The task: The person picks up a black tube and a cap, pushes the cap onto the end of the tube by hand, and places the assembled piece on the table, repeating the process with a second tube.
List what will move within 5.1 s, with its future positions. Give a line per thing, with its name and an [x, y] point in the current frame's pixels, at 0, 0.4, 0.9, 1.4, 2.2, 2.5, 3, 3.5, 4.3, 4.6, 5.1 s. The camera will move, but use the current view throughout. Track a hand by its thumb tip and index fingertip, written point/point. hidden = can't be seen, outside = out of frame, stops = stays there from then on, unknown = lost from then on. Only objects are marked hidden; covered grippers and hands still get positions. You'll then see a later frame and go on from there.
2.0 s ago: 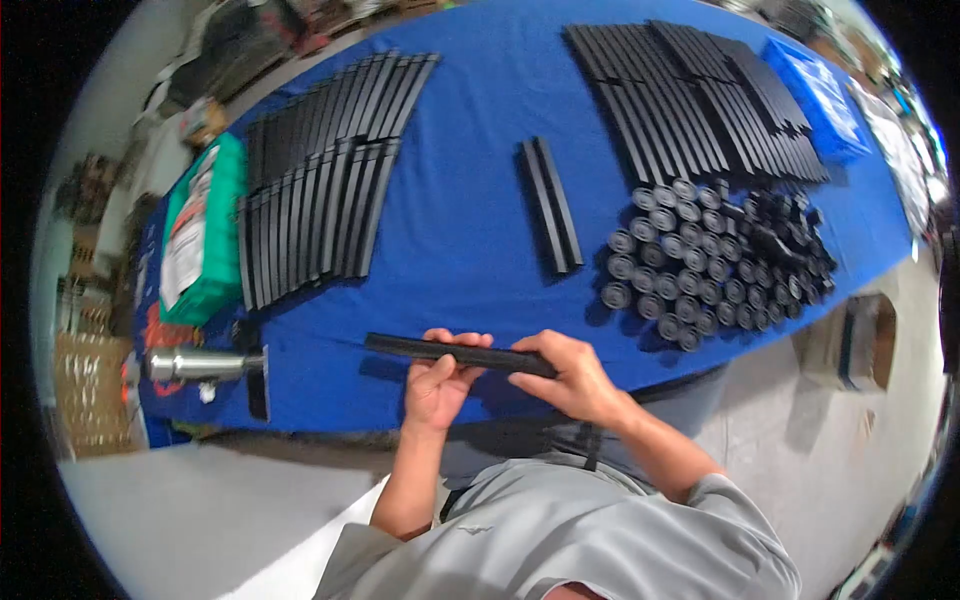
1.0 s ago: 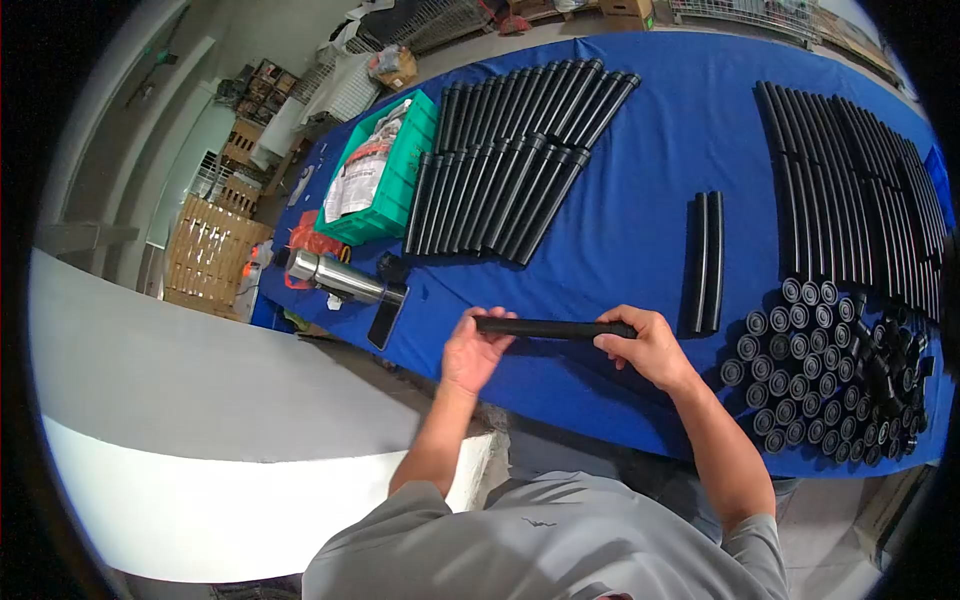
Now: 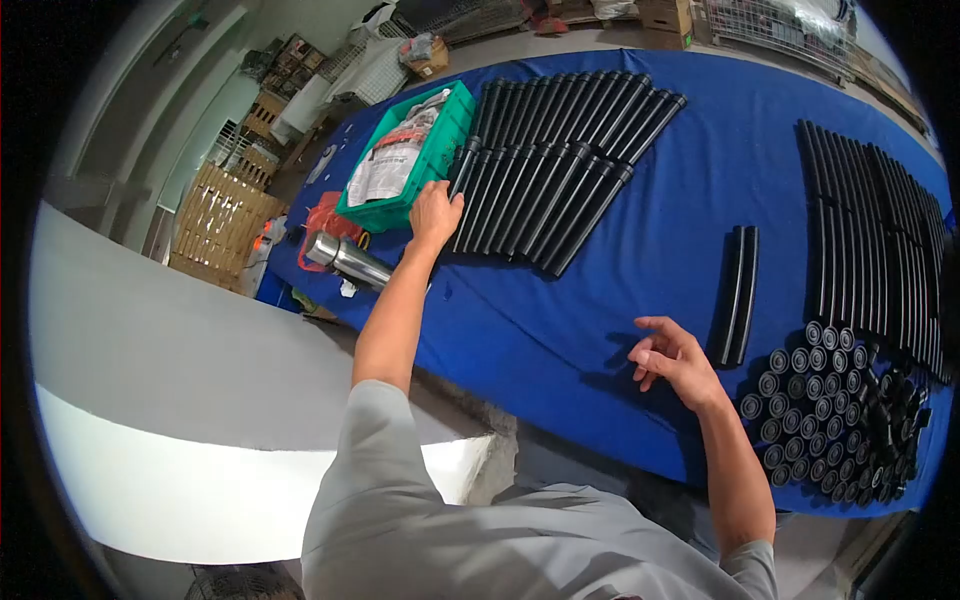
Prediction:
black plastic tube: [734, 295] [734, 295] [734, 295] [734, 295] [734, 295] [693, 291] [672, 291] [573, 352] [570, 344] [573, 337] [572, 350]
round black plastic cap: [751, 406] [751, 406] [751, 406] [751, 406] [751, 406] [751, 406] [714, 376] [672, 344] [678, 310] stops
left hand: [458, 195]/[445, 183] [466, 194]/[453, 188] [466, 194]/[439, 175] [469, 189]/[442, 180] [699, 275]/[695, 236] [685, 292]/[688, 265] [680, 291]/[685, 275] [599, 352]/[587, 338] [595, 349]/[586, 336] [596, 350]/[588, 332] [584, 354]/[585, 341]
right hand: [639, 353]/[636, 324] [638, 352]/[632, 328] [637, 355]/[630, 334] [635, 358]/[627, 345] [619, 448]/[618, 442] [616, 426]/[624, 418] [746, 422]/[750, 393] [669, 357]/[676, 330] [624, 358]/[621, 344] stops

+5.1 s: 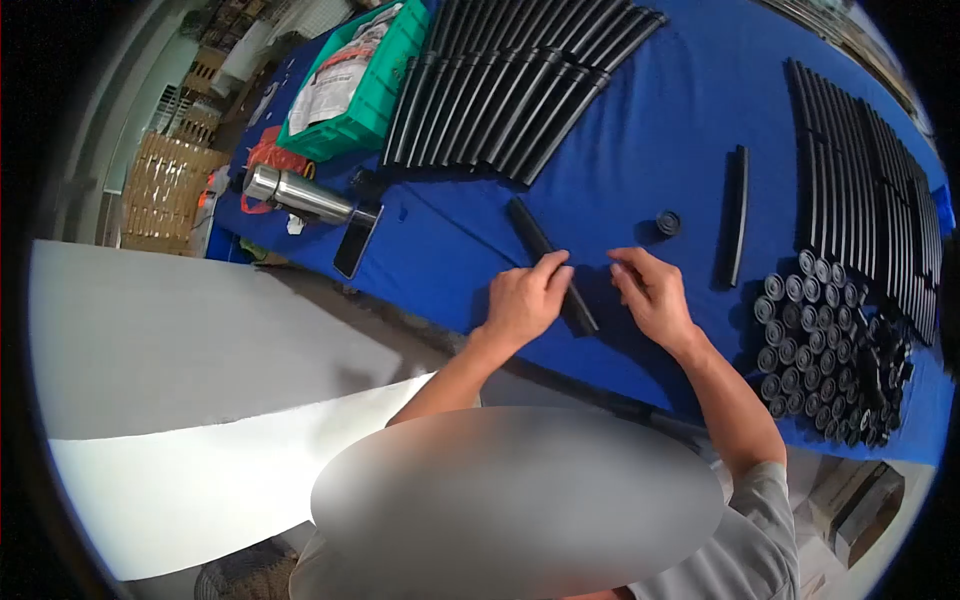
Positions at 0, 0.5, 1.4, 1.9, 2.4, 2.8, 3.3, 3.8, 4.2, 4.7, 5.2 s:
black plastic tube: [554, 265] [574, 276] [617, 331] [622, 312] [600, 275] [605, 287] [626, 311] [626, 314] [627, 320] [639, 308] [578, 263]
left hand: [565, 271]/[565, 256] [541, 273]/[557, 256] [558, 343]/[562, 314] [559, 329]/[558, 297] [563, 305]/[564, 270] [564, 306]/[548, 300] [565, 321]/[564, 295] [569, 325]/[563, 298] [565, 333]/[563, 310] [560, 326]/[560, 318] [552, 260]/[567, 247]
right hand: [618, 271]/[613, 259] [625, 282]/[621, 266] [610, 352]/[586, 317] [614, 334]/[590, 301] [613, 334]/[600, 268] [615, 308]/[601, 281] [620, 334]/[591, 296] [618, 335]/[590, 301] [619, 337]/[589, 307] [613, 324]/[601, 291] [661, 250]/[682, 203]

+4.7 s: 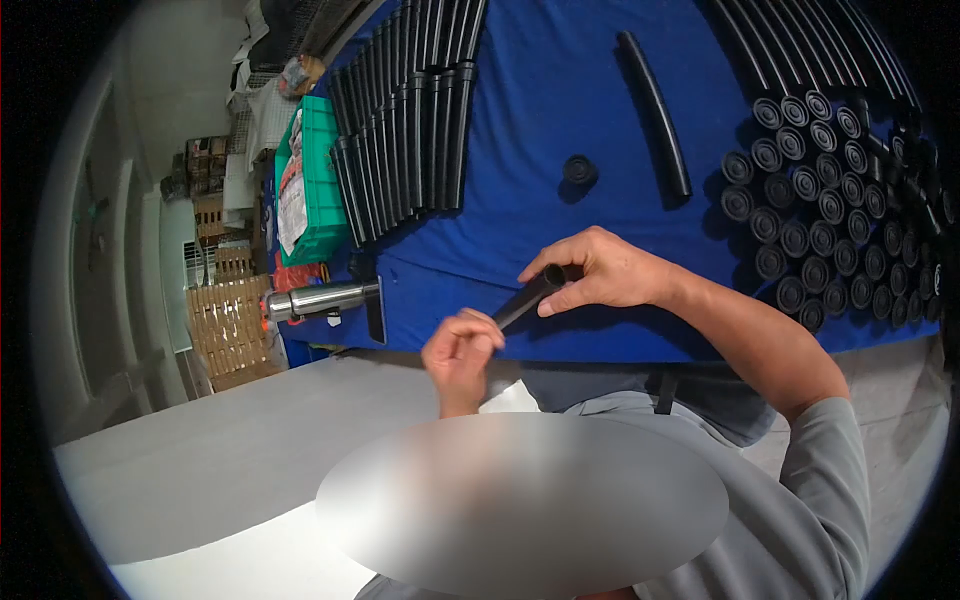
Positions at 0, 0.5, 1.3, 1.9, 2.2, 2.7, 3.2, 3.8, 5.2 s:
black plastic tube: [521, 301] [471, 278] [463, 262] [461, 264] [470, 257] [485, 274] [485, 276] [495, 276] [495, 273]
round black plastic cap: [578, 171] [578, 171] [554, 240] [541, 246] [557, 242] [571, 253] [570, 246] [568, 254] [564, 267]
left hand: [494, 335]/[500, 325] [479, 274]/[489, 254] [497, 260]/[479, 242] [498, 256]/[485, 245] [481, 257]/[483, 238] [477, 277]/[476, 261] [479, 279]/[474, 264] [480, 283]/[477, 265] [479, 280]/[483, 255]
right hand: [542, 313]/[526, 283] [552, 216]/[534, 161] [547, 261]/[541, 230] [536, 265]/[530, 233] [549, 266]/[546, 233] [548, 275]/[545, 247] [545, 272]/[547, 253] [553, 274]/[551, 249] [547, 285]/[542, 254]

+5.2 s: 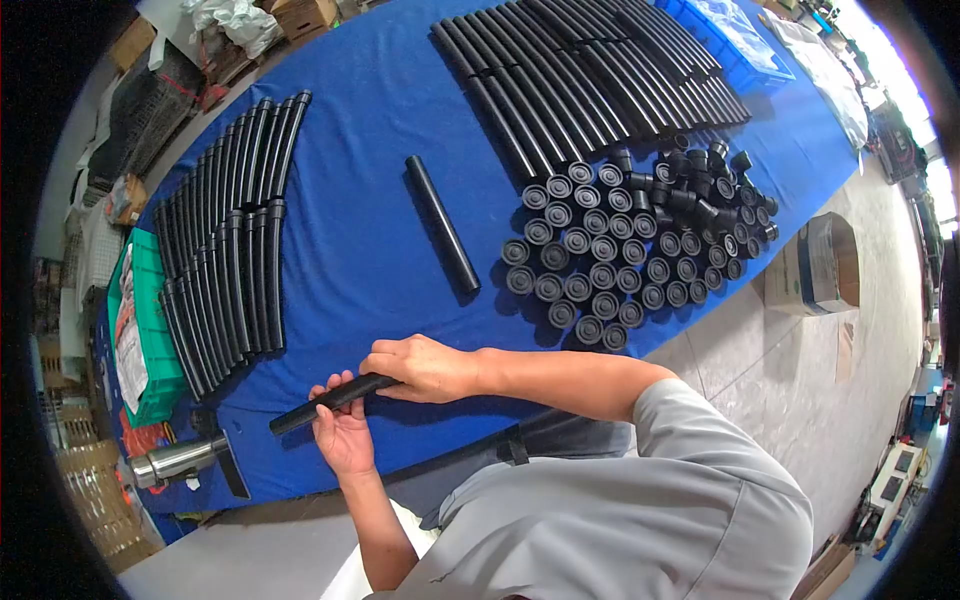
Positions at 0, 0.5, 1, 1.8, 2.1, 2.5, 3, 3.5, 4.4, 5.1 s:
round black plastic cap: [390, 378] [390, 375] [394, 375] [384, 380] [385, 374] [389, 378] [388, 372] [390, 367] [386, 375] [391, 356]
left hand: [321, 410]/[318, 386] [319, 409]/[318, 387] [321, 406]/[319, 383] [323, 404]/[321, 385] [326, 403]/[320, 384] [318, 404]/[319, 387] [317, 402]/[319, 387] [318, 404]/[319, 388] [319, 401]/[318, 386] [332, 398]/[337, 385]
right hand: [381, 397]/[369, 372] [381, 395]/[368, 372] [386, 399]/[369, 375] [382, 396]/[362, 375] [380, 391]/[365, 371] [379, 395]/[363, 370] [381, 390]/[362, 369] [380, 386]/[364, 366] [374, 389]/[358, 365] [374, 377]/[368, 359]

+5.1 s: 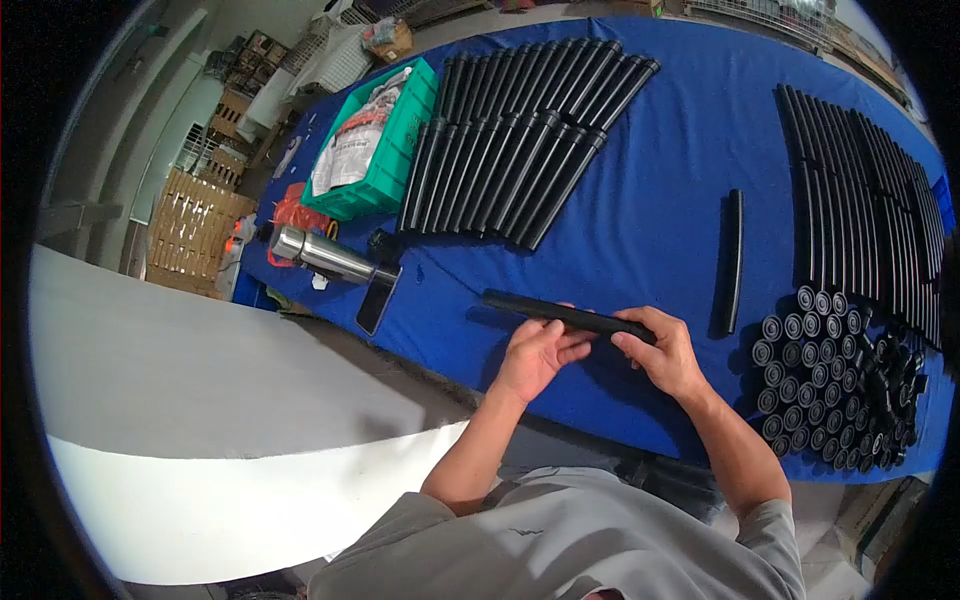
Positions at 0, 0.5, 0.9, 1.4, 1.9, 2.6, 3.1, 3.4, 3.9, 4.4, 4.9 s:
black plastic tube: [566, 315] [562, 325] [563, 339] [543, 212] [457, 79] [449, 91] [467, 89] [445, 88] stops
round black plastic cap: [641, 333] [642, 335] [637, 341] [613, 181] [474, 39] [464, 54] hidden hidden hidden hidden hidden
round black plastic cap: [773, 327] [773, 327] [773, 327] [773, 327] [773, 327] [773, 327] [773, 327] [773, 327] [773, 327] [773, 329] [767, 306]
round black plastic cap: [762, 352] [762, 352] [762, 352] [762, 352] [762, 352] [762, 352] [762, 352] [762, 352] [762, 352] [763, 352] [759, 334]
left hand: [562, 326]/[573, 319] [555, 340]/[562, 310] [554, 356]/[565, 326] [519, 226]/[521, 200] [466, 85]/[452, 81] [467, 86]/[457, 81] [505, 64]/[486, 60] [706, 177]/[706, 160] [745, 371]/[779, 341] [751, 368]/[782, 341] [756, 350]/[774, 322]
right hand: [616, 338]/[617, 320] [617, 344]/[615, 319] [613, 356]/[612, 333] [615, 346]/[641, 270] [620, 335]/[624, 293] [618, 334]/[623, 302] [620, 333]/[622, 307] [619, 340]/[622, 317] [624, 346]/[618, 329] [627, 346]/[621, 331] [610, 341]/[612, 320]

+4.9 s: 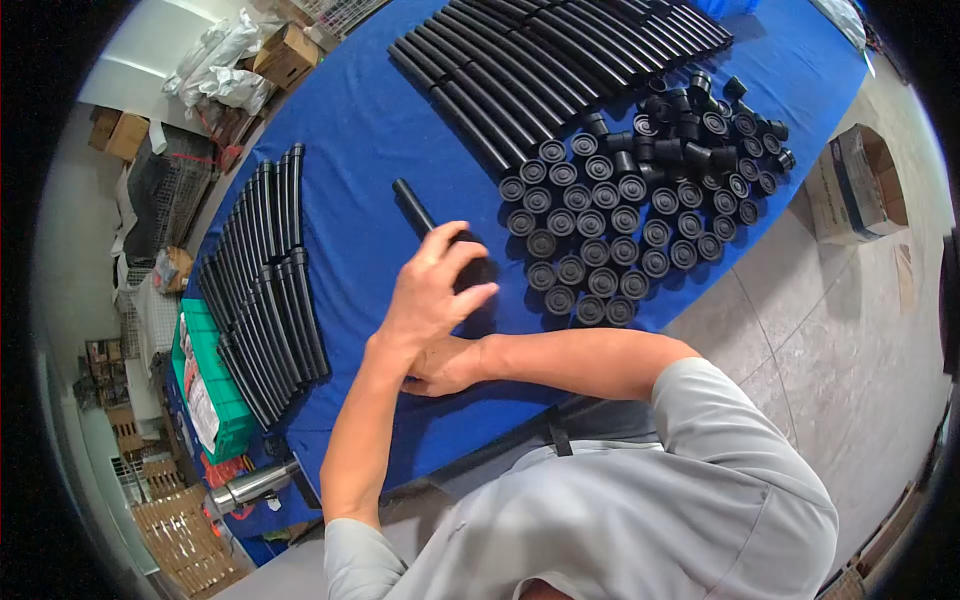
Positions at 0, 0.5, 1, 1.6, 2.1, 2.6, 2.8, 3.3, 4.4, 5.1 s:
round black plastic cap: [465, 247] [402, 267] [405, 268] [404, 268] [400, 268] [403, 272] [408, 268] [403, 275] hidden [406, 278]
round black plastic cap: [478, 274] [420, 283] [417, 281] [416, 282] [417, 282] [416, 282] [427, 280] [420, 294] [419, 294] [426, 279]
round black plastic cap: hidden hidden hidden [719, 161] [714, 160] [680, 155] [515, 217] [420, 269] [413, 273] [410, 255]
left hand: [490, 288]/[479, 253] [437, 292]/[416, 261] [433, 292]/[403, 255] [431, 293]/[402, 257] [432, 294]/[410, 256] [428, 293]/[400, 254] [436, 302]/[410, 260] [432, 304]/[410, 281] [428, 300]/[404, 276] [435, 305]/[419, 281]
right hand: [401, 390]/[389, 376] [429, 423]/[433, 405] [663, 174]/[665, 118] [702, 174]/[707, 139] [712, 174]/[712, 141] [689, 176]/[675, 130] [544, 221]/[510, 192] [437, 264]/[423, 254] [432, 274]/[411, 267] [418, 259]/[395, 249]

